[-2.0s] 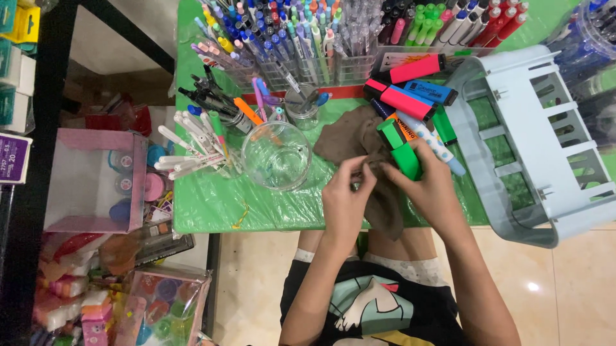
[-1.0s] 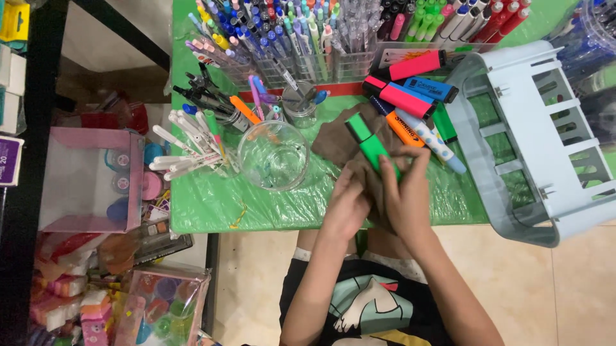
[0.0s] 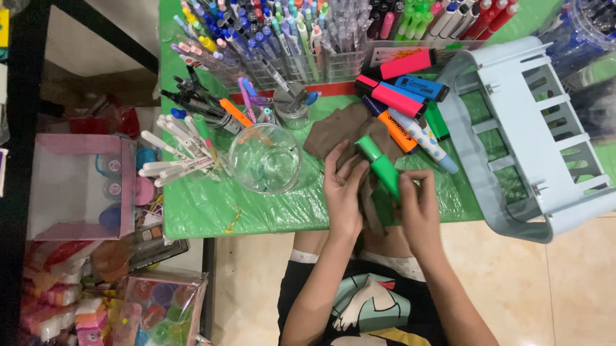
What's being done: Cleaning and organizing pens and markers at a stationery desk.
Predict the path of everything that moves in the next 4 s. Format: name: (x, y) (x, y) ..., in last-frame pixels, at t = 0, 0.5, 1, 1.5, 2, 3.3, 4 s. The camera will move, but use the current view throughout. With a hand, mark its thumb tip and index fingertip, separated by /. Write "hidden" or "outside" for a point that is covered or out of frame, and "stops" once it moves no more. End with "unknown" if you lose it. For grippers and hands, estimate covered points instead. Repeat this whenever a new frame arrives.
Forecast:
green highlighter with black band: (380, 166) (368, 180) (359, 160) (355, 164) (348, 160) (347, 116) (347, 116)
brown cloth: (373, 200) (369, 206) (368, 201) (363, 203) (371, 189) (336, 193) (329, 199)
clear plastic jar: (266, 159) (266, 159) (266, 159) (266, 159) (266, 159) (266, 159) (269, 179)
left hand: (363, 165)/(345, 141) (333, 161)/(341, 141) (348, 164)/(349, 148) (347, 166)/(344, 146) (368, 169)/(363, 155) (343, 174)/(337, 162) (362, 186)/(351, 166)
right hand: (403, 182)/(403, 178) (397, 184)/(393, 189) (377, 179)/(385, 171) (380, 180)/(398, 160) (386, 165)/(399, 125) (336, 163)/(335, 126) (292, 208)/(283, 141)

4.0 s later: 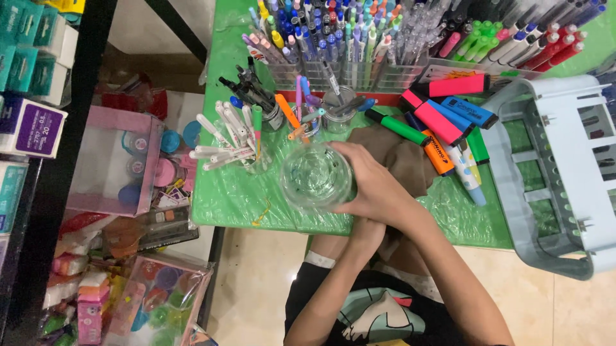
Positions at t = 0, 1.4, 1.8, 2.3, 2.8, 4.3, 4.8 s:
clear plastic jar: (316, 176) (328, 197) (321, 150) (286, 163) (310, 169) (291, 172) (299, 162)
left hand: (389, 198)/(379, 176) (395, 206)/(383, 176) (370, 213)/(352, 183) (325, 224)/(316, 219) (311, 226)/(258, 181) (324, 190)/(256, 156) (330, 188)/(265, 150)
right hand: (328, 208)/(332, 140) (343, 222)/(336, 158) (361, 204)/(388, 130) (309, 210)/(303, 170) (368, 147)/(366, 146) (377, 165)/(383, 108) (374, 154)/(377, 118)

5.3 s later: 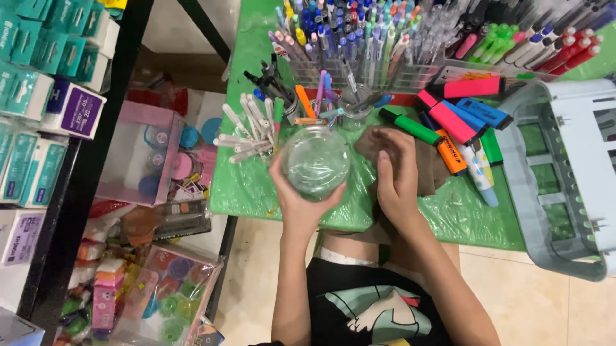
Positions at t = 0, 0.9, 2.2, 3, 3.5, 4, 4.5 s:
brown cloth: (383, 204) (376, 192) (327, 177) (328, 174) (322, 174) stops
clear plastic jar: (317, 162) (310, 183) (359, 185) stops
left hand: (344, 186)/(287, 150) (284, 202)/(238, 181) (340, 183)/(304, 167) (330, 179)/(303, 168) (331, 182)/(303, 170) stops
right hand: (384, 155)/(384, 136) (385, 196)/(386, 181) (349, 195)/(336, 187) (355, 188)/(347, 167) (343, 197)/(325, 182) (339, 198)/(327, 180) (339, 193)/(334, 177)

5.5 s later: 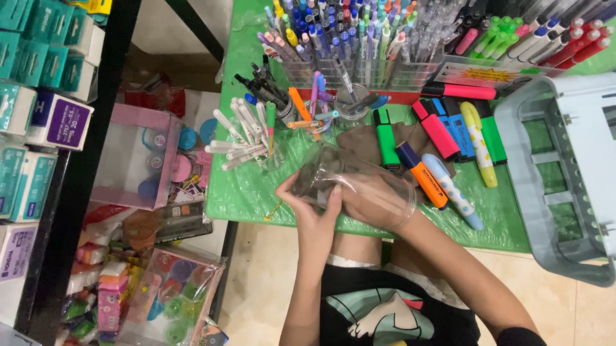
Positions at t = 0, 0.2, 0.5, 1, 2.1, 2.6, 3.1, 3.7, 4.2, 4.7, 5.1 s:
brown cloth: (316, 177) (313, 177) (315, 176) (319, 178) (332, 178) (334, 180) (349, 187) (343, 187) (367, 183) (381, 185) (373, 173)
clear plastic jar: (354, 186) (353, 186) (353, 186) (359, 185) (362, 185) (362, 185) (360, 186) (359, 183) (365, 174) (376, 176) (379, 169)
left hand: (338, 188)/(297, 170) (333, 190)/(295, 173) (336, 191)/(294, 174) (342, 195)/(300, 179) (364, 199)/(309, 183) (373, 204)/(310, 188) (378, 211)/(310, 191) (380, 207)/(311, 189) (391, 195)/(322, 167) (406, 203)/(340, 173) (398, 194)/(334, 163)
right hand: (342, 199)/(334, 189) (339, 198)/(334, 191) (344, 193)/(334, 184) (351, 190)/(338, 178) (357, 192)/(357, 185) (362, 204)/(358, 185) (370, 204)/(377, 193) (364, 201)/(364, 192) (385, 180)/(380, 166) (391, 174)/(386, 156) (396, 177)/(390, 154)

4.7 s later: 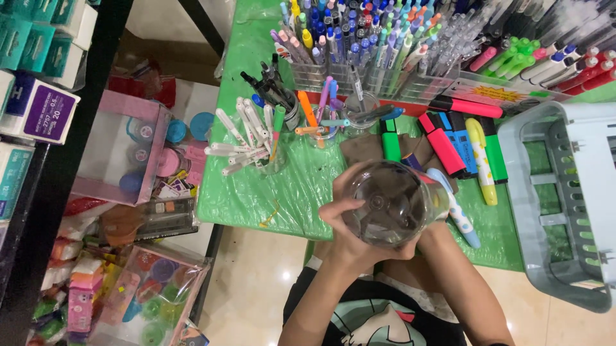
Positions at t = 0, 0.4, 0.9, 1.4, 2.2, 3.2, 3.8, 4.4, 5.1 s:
brown cloth: (383, 202) (377, 190) (377, 181) (346, 179) (359, 190) (355, 190) (355, 191) (342, 179) (335, 183)
clear plastic jar: (393, 203) (394, 194) (388, 189) (372, 189) (380, 196) (380, 196) (384, 197) (376, 192) (371, 197)
left hand: (421, 232)/(356, 198) (411, 222)/(348, 185) (407, 211)/(346, 181) (370, 199)/(319, 182) (395, 215)/(333, 199) (394, 213)/(330, 196) (394, 213)/(333, 196) (356, 190)/(320, 174) (361, 200)/(315, 177)
right hand: (394, 192)/(390, 173) (401, 196)/(395, 172) (407, 183)/(386, 173) (366, 204)/(360, 203) (378, 217)/(375, 204) (381, 216)/(382, 218) (377, 218)/(375, 219) (361, 205)/(345, 195) (349, 205)/(349, 200)

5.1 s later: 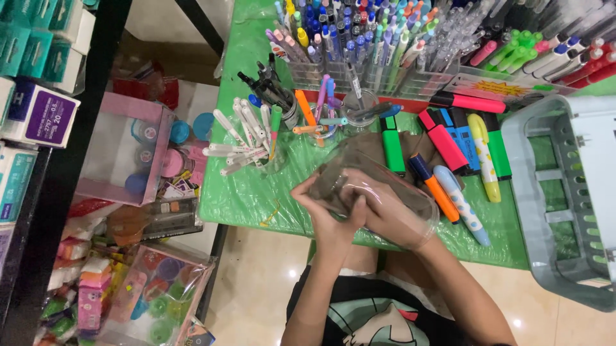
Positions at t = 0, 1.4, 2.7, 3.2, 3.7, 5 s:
brown cloth: (337, 181) (337, 179) (415, 195) (412, 203) (414, 201) (411, 211)
clear plastic jar: (373, 194) (370, 200) (323, 200) (322, 220) (308, 219) (295, 174)
left hand: (363, 198)/(317, 175) (350, 193)/(312, 174) (290, 199)/(255, 183) (280, 211)/(315, 185) (285, 221)/(308, 204) (397, 202)/(393, 173)
right hand: (351, 203)/(351, 197) (350, 200)/(339, 176) (411, 232)/(391, 211) (428, 215)/(415, 201) (398, 210)/(391, 195) (396, 159)/(412, 136)

